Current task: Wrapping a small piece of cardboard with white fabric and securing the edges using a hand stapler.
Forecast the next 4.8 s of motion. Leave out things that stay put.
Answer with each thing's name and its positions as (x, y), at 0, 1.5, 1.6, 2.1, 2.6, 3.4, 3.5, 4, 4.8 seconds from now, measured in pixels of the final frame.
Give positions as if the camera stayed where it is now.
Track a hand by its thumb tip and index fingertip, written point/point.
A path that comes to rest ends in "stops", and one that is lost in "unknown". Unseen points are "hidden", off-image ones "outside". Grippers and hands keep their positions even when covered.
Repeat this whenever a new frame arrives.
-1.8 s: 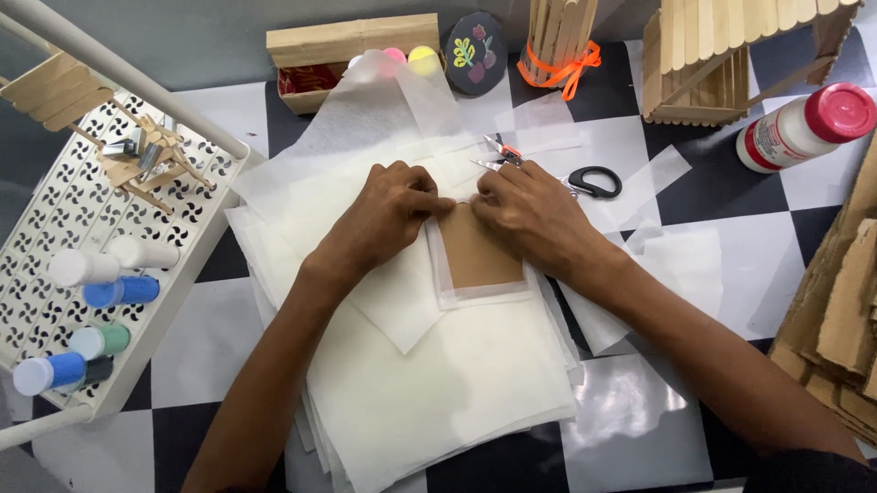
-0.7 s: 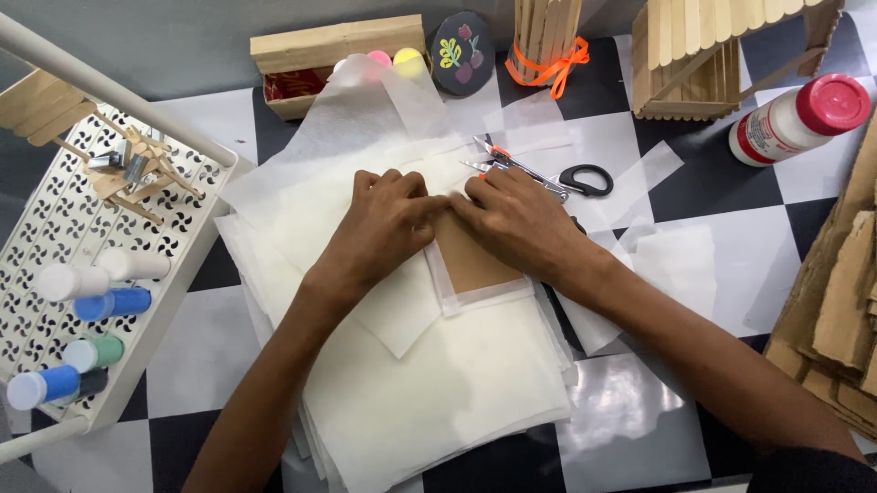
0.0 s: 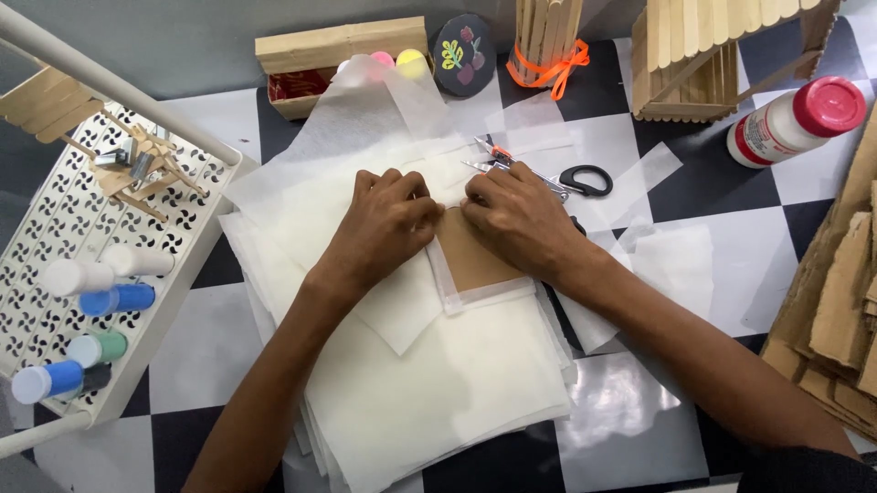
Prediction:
cardboard piece wrapped in white fabric: (478, 256) (485, 258) (482, 245) (478, 193) (466, 197) (457, 218) (458, 218) (461, 222) (457, 232)
left hand: (430, 215)/(435, 218) (472, 225)/(451, 194) (462, 198)/(450, 169) (445, 152)/(455, 127) (433, 152)/(443, 132) (448, 159)/(464, 146) (448, 161)/(464, 144) (443, 170)/(461, 157) (444, 180)/(464, 170)
right hand: (470, 216)/(470, 211) (480, 207)/(475, 207) (483, 189)/(477, 194) (513, 123)/(496, 114) (517, 138)/(491, 116) (491, 162)/(484, 141) (492, 163)/(485, 144) (500, 164)/(487, 150) (486, 160)/(485, 146)

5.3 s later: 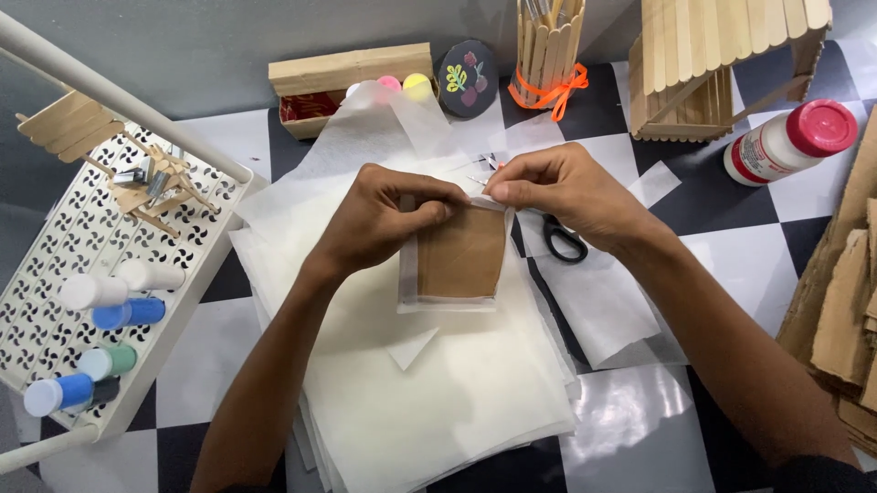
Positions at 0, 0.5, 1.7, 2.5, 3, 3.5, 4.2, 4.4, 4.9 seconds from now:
cardboard piece wrapped in white fabric: (455, 253) (457, 253) (467, 261) (481, 253) (487, 254) (487, 258) (474, 239) (472, 217) (471, 216)
left hand: (447, 211)/(469, 200) (451, 209)/(475, 194) (470, 221)/(479, 220) (458, 206)/(468, 220) (466, 208)/(476, 215) (470, 212)/(479, 218) (466, 197)/(477, 195) (466, 192)/(479, 184) (459, 190)/(471, 179)
right hand: (487, 191)/(480, 190) (488, 206)/(480, 196) (486, 217)/(475, 219) (494, 204)/(490, 206) (501, 206)/(496, 208) (497, 209)/(494, 211) (494, 197)/(486, 205) (492, 182)/(484, 182) (494, 186)/(487, 181)

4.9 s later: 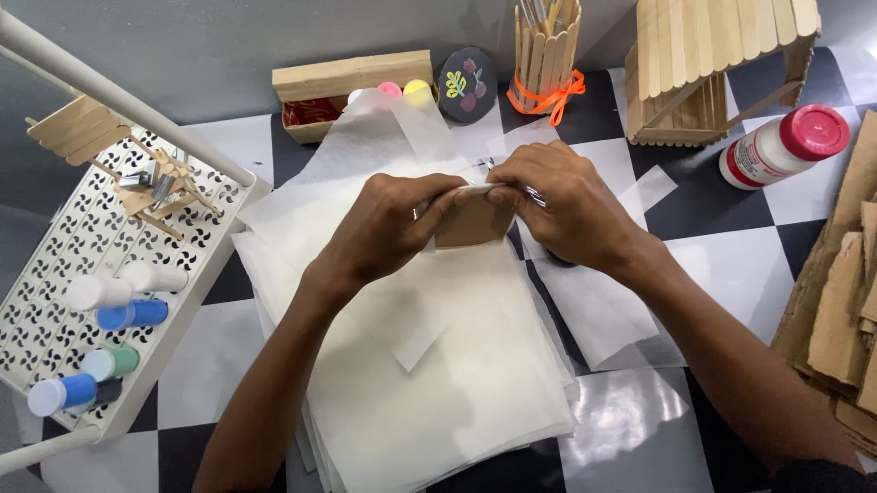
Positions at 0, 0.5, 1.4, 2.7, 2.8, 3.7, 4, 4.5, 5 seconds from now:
cardboard piece wrapped in white fabric: (471, 218) (474, 227) (471, 239) (461, 255) (459, 255) (471, 285) (476, 287) (456, 273) (458, 276)
metal hand stapler with orange tips: (534, 196) (534, 196) (534, 196) (534, 196) (534, 196) (534, 196) (534, 196) (520, 193) (511, 177)
left hand: (459, 192)/(471, 182) (470, 195)/(476, 183) (470, 198)/(480, 172) (463, 213)/(475, 189) (463, 215)/(475, 191) (470, 229)/(442, 257) (475, 239)/(480, 249) (446, 226)/(456, 232) (451, 230)/(463, 234)
right hand: (494, 189)/(487, 184) (496, 181)/(487, 178) (486, 204)/(475, 186) (501, 189)/(493, 207) (498, 196)/(492, 210) (499, 235)/(488, 236) (498, 233)/(490, 236) (512, 219)/(519, 178) (518, 194)/(499, 156)

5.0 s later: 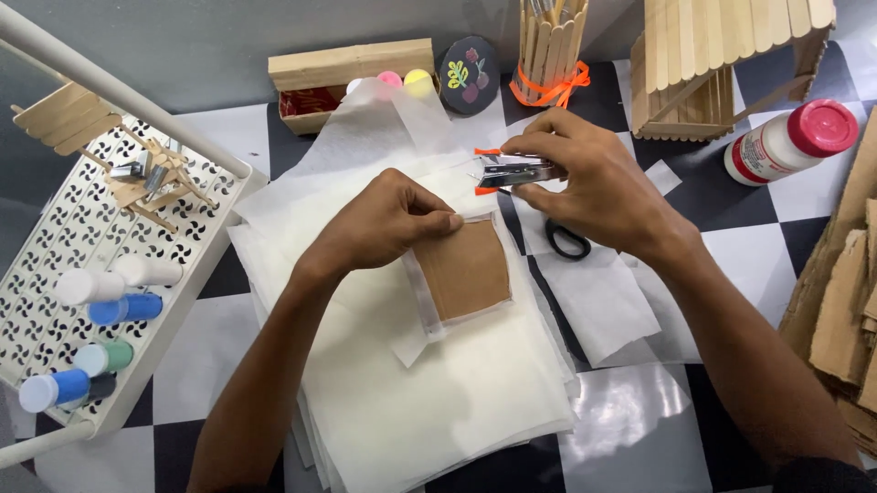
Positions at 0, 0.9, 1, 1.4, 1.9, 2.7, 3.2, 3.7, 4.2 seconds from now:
cardboard piece wrapped in white fabric: (459, 271) (465, 270) (464, 268) (475, 281) (479, 295) stops
metal hand stapler with orange tips: (521, 171) (541, 148) (538, 145) (531, 151) (518, 185) (515, 179) (505, 185) (506, 186) (502, 192)
left hand: (453, 225)/(464, 228) (460, 221)/(417, 241) (459, 221)/(412, 230) (474, 232)/(456, 261) (466, 243)/(481, 249) (475, 242)/(476, 243) (479, 244)/(487, 239) (478, 241)/(490, 233) (478, 245)/(495, 233)
right hand: (522, 188)/(503, 148) (540, 168)/(537, 134) (536, 160)/(529, 136) (540, 124)/(514, 133) (506, 168)/(485, 161) (531, 201)/(478, 150) (504, 198)/(476, 157) (505, 184)/(480, 166) (504, 211)/(474, 170)

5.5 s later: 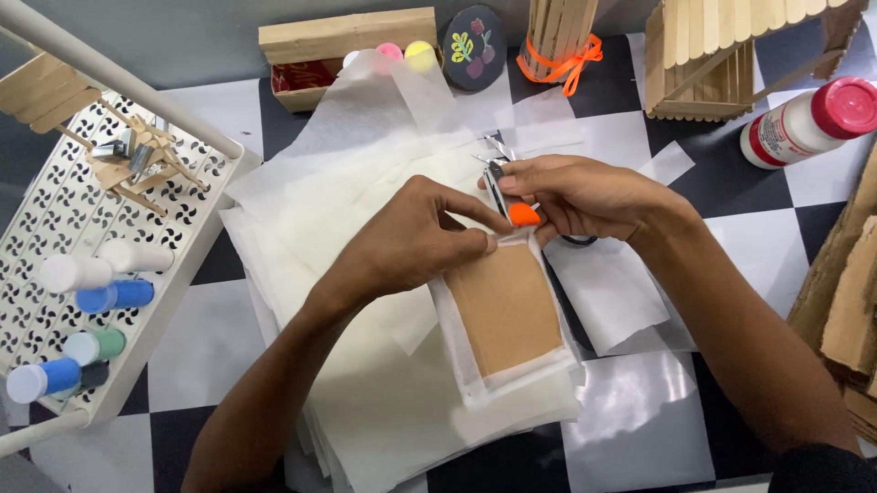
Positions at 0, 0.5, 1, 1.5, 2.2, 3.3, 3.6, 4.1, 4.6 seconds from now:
cardboard piece wrapped in white fabric: (502, 314) (504, 309) (494, 290) (499, 289) (500, 290) (503, 294) stops
metal hand stapler with orange tips: (507, 194) (510, 189) (511, 168) (513, 165) (515, 166) (517, 167) (514, 172) (510, 178) (507, 188)
left hand: (482, 244)/(507, 231) (478, 241)/(501, 227) (473, 228)/(497, 216) (476, 228)/(502, 218) (477, 226)/(509, 226) (484, 228)/(511, 226) (482, 231)/(508, 229) (479, 229)/(508, 224) (477, 234)/(502, 224)
right hand: (511, 179)/(482, 188) (510, 172)/(490, 173) (505, 160)/(487, 140) (511, 160)/(491, 129) (515, 159)/(496, 125) (522, 159)/(497, 124) (512, 161)/(490, 137) (510, 168)/(488, 149) (510, 177)/(490, 165)

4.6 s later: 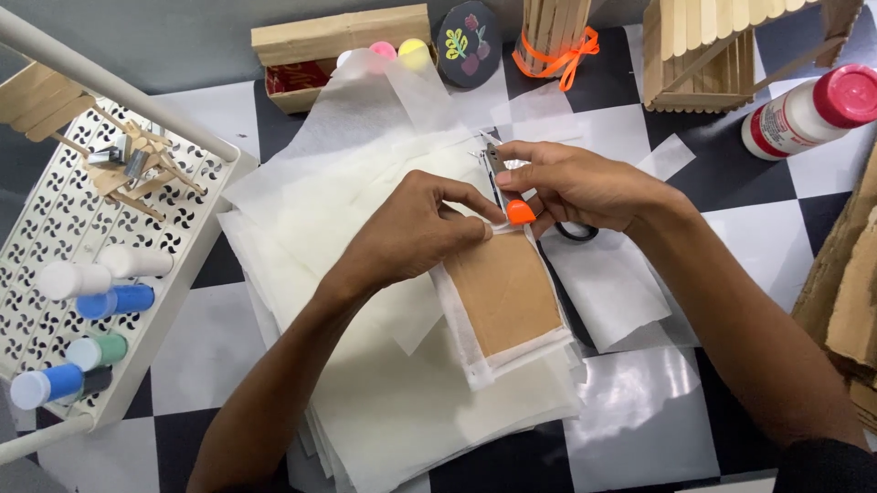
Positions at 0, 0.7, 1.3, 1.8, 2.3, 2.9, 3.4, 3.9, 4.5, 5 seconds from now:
cardboard piece wrapped in white fabric: (500, 299) (492, 295) (490, 293) (484, 229) (486, 148) (470, 108) (430, 95) (417, 98) (348, 82) (369, 83)
metal hand stapler with orange tips: (504, 185) (498, 179) (495, 178) (541, 118) (578, 110) (588, 101) (576, 116) (574, 116) (519, 142) (503, 155)
left hand: (473, 233)/(498, 222) (485, 234)/(498, 225) (482, 234)/(495, 224) (466, 193)/(481, 168) (484, 172)/(511, 166) (517, 192)/(496, 194) (489, 172)/(487, 181) (482, 170)/(480, 170) (432, 135)/(435, 134) (437, 143)/(437, 139)
right hand: (506, 174)/(487, 162) (510, 192)/(472, 167) (503, 193)/(465, 176) (508, 149)/(513, 120) (527, 130)/(552, 111) (531, 132)/(566, 104) (509, 146)/(548, 124) (508, 147)/(548, 126) (508, 154)/(538, 129) (506, 130)/(492, 134)

